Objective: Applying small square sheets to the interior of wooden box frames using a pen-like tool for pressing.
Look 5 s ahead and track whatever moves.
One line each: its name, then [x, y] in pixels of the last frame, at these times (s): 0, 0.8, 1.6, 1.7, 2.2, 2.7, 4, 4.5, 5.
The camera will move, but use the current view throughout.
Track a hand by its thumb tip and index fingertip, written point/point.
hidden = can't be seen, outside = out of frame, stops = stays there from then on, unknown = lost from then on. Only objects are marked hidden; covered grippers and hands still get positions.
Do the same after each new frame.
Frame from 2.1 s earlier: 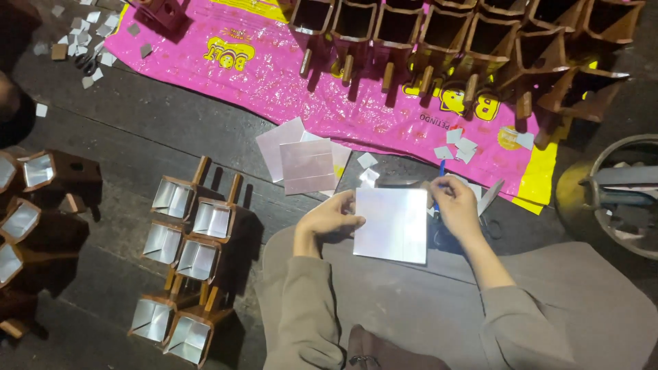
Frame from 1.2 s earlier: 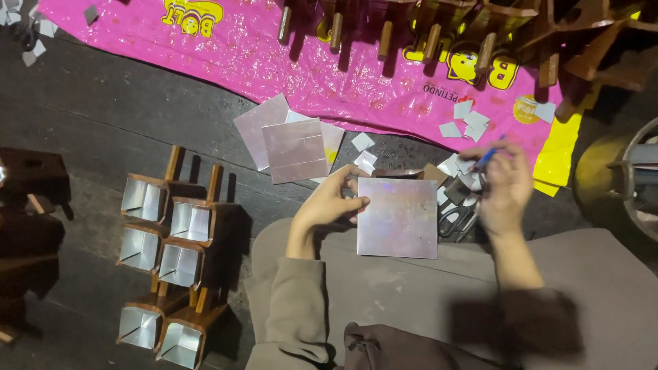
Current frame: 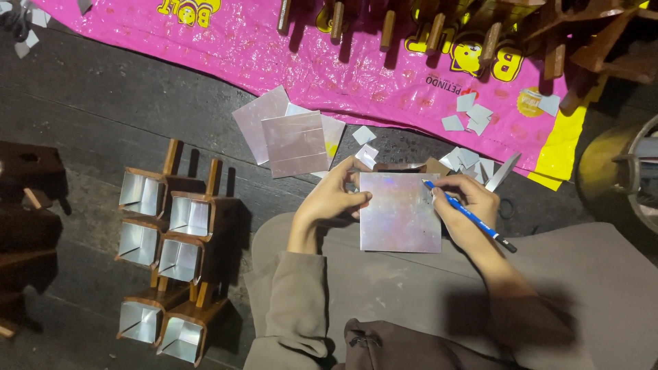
blue pen: [469, 215] [467, 207] [473, 200] [471, 200] [436, 206] [423, 207] [425, 204] stops
right hand: [438, 192]/[436, 185] [436, 188]/[435, 186] [438, 183]/[438, 182] [437, 184]/[438, 183] [412, 195]/[408, 183] [407, 194]/[396, 186] stops

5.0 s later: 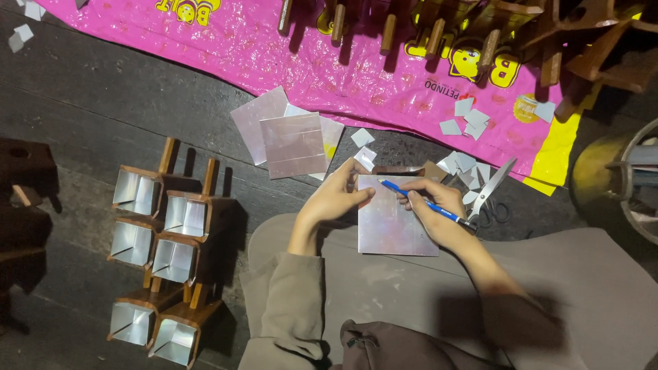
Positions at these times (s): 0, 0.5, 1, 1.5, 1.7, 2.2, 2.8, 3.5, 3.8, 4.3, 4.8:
square metal sheet: [396, 216] [398, 215] [397, 215] [398, 214] [398, 215] [398, 211] [404, 147] [440, 144] [433, 155] [417, 199] [404, 216]
blue pen: [427, 203] [436, 201] [442, 214] [444, 216] [442, 218] [487, 183] [479, 187] [514, 176] [509, 176] [482, 178] [468, 190]
wooden box frame with peg: [398, 171] [398, 171] [398, 171] [398, 171] [398, 171] [398, 171] [398, 171] [394, 200] [403, 207] [375, 194] [410, 168]
left hand: [370, 193]/[366, 177] [371, 192]/[367, 175] [371, 191]/[367, 176] [372, 191]/[368, 175] [371, 192]/[366, 175] [369, 190]/[367, 172] [365, 160]/[349, 137] [380, 180]/[374, 170] [394, 191]/[377, 184] [376, 171]/[381, 173] [384, 202]/[381, 177]
right hand: [409, 193]/[399, 188] [428, 190]/[416, 193] [428, 196]/[418, 200] [431, 198]/[420, 203] [428, 200]/[418, 205] [493, 165]/[475, 161] [461, 167]/[470, 162] [496, 158]/[510, 159] [490, 158]/[502, 159] [470, 175]/[472, 169] [447, 182]/[442, 175]

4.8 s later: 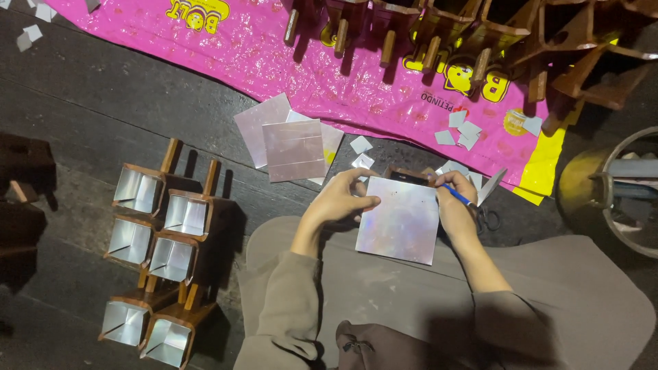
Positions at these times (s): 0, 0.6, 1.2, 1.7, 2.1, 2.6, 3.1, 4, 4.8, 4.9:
square metal sheet: [399, 220] [397, 215] [398, 215] [398, 216] [398, 216] [398, 217] [394, 217] [396, 217] [401, 182] [397, 166]
blue pen: [460, 196] [452, 189] [478, 226] [458, 221] [460, 219] [460, 211] [423, 209] [429, 205] [475, 196] [472, 189]
left hand: [379, 205]/[377, 181] [373, 198]/[372, 178] [375, 199]/[374, 175] [374, 199]/[372, 176] [374, 199]/[371, 176] [373, 198]/[371, 175] [376, 200]/[373, 176] [375, 200]/[374, 176] [367, 177]/[359, 155] [360, 168]/[349, 146]
right hand: [439, 188]/[435, 182] [438, 185]/[440, 174] [446, 188]/[445, 186] [430, 192]/[431, 190] [430, 191]/[433, 190] [431, 189]/[434, 189] [404, 195]/[402, 191] [411, 192]/[406, 191] [474, 172]/[451, 167] [456, 170]/[451, 160]

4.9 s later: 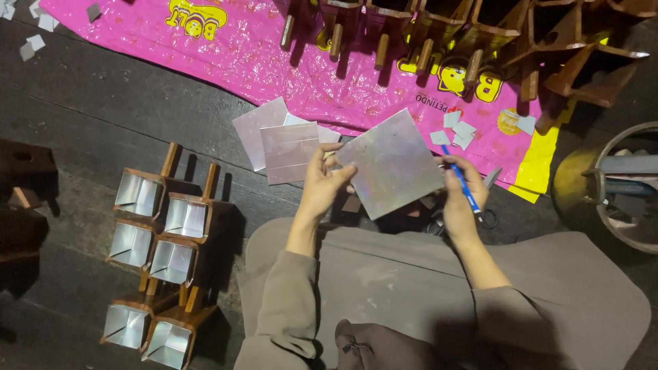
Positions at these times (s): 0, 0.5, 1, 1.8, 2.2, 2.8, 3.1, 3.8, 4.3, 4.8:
square metal sheet: [391, 164] [397, 162] [430, 159] [434, 162] [440, 162] [418, 198] [408, 205] [396, 215] [400, 209] [401, 208]
blue pen: [464, 186] [482, 198] [503, 197] [513, 195] [521, 192] [495, 184] [477, 187] [458, 189] [450, 186] [475, 207]
wooden box frame with peg: [398, 169] [398, 169] [392, 206] [402, 207] [397, 198] [405, 158] [401, 167] stops
left hand: [354, 167]/[344, 147] [367, 172]/[353, 154] [383, 189]/[371, 167] [387, 195]/[380, 177] [379, 189]/[372, 178] [378, 181]/[371, 182] [379, 181]/[372, 171] [374, 185]/[373, 172] stops
right hand: [448, 167]/[443, 158] [452, 169]/[452, 166] [483, 167]/[484, 168] [489, 168]/[490, 170] [493, 165]/[493, 169] [457, 170]/[454, 171] [445, 179]/[443, 178] [434, 189]/[431, 182] [436, 183]/[427, 167] [456, 175]/[447, 166]

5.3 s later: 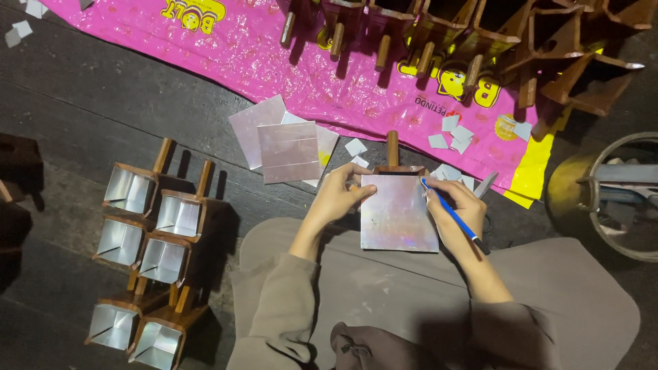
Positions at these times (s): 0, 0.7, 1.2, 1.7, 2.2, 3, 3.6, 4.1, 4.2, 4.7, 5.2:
square metal sheet: [398, 213] [399, 213] [399, 213] [393, 215] [394, 214] [395, 215] [398, 211] [389, 165] [388, 166] [388, 167] [434, 161]
blue pen: [454, 216] [454, 207] [467, 209] [416, 212] [422, 212] [423, 209] [448, 197] [448, 187] [446, 188] [446, 188] [506, 194]
wooden box frame with peg: [399, 170] [399, 170] [399, 170] [399, 170] [399, 170] [399, 170] [399, 170] [399, 170] [399, 170] [399, 170] [394, 207]
left hand: [374, 191]/[371, 176] [375, 192]/[370, 176] [376, 190]/[370, 177] [375, 191]/[371, 176] [374, 193]/[370, 178] [375, 192]/[370, 178] [373, 189]/[370, 174] [350, 160]/[344, 154] [353, 161]/[348, 155] [361, 167]/[348, 154] [388, 198]/[376, 152]
right hand: [430, 191]/[427, 184] [434, 191]/[432, 188] [436, 189]/[437, 187] [404, 202]/[394, 192] [408, 202]/[397, 197] [409, 201]/[399, 197] [438, 178]/[425, 180] [434, 179]/[439, 174] [432, 179]/[436, 174] [430, 178]/[434, 172] [493, 161]/[491, 164]

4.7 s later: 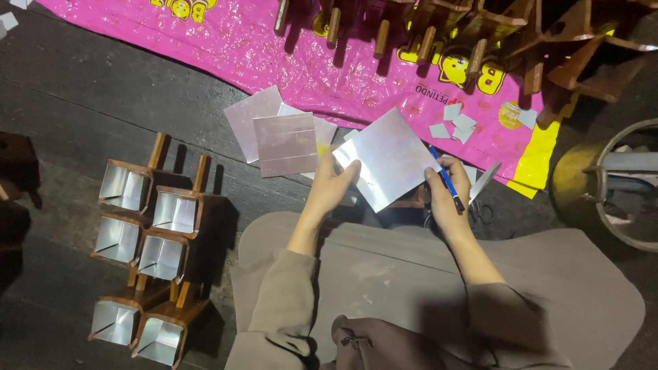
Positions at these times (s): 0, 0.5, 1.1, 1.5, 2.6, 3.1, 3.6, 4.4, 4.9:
square metal sheet: [387, 159] [434, 152] [443, 155] [422, 178] [397, 200] [389, 208] [394, 217] [398, 225] [397, 223]
blue pen: [446, 180] [508, 186] [509, 182] [487, 169] [444, 176] [443, 190] [445, 195] [455, 216] [454, 224]
wooden box frame with peg: [409, 201] [393, 200] [395, 189] [377, 171] [390, 158] stops
left hand: [359, 160]/[346, 146] [386, 192]/[374, 145] [381, 195]/[373, 174] [382, 189]/[374, 176] [373, 177]/[363, 165] [367, 183]/[360, 179] [373, 198]/[359, 187] [376, 200]/[368, 191] [372, 197]/[366, 190]
right hand: [430, 170]/[434, 164] [495, 152]/[493, 155] [499, 157]/[494, 159] [475, 155]/[470, 159] [436, 161]/[431, 160] [431, 174]/[428, 172] [432, 180]/[430, 178] [434, 200]/[436, 190] [435, 208]/[436, 205]

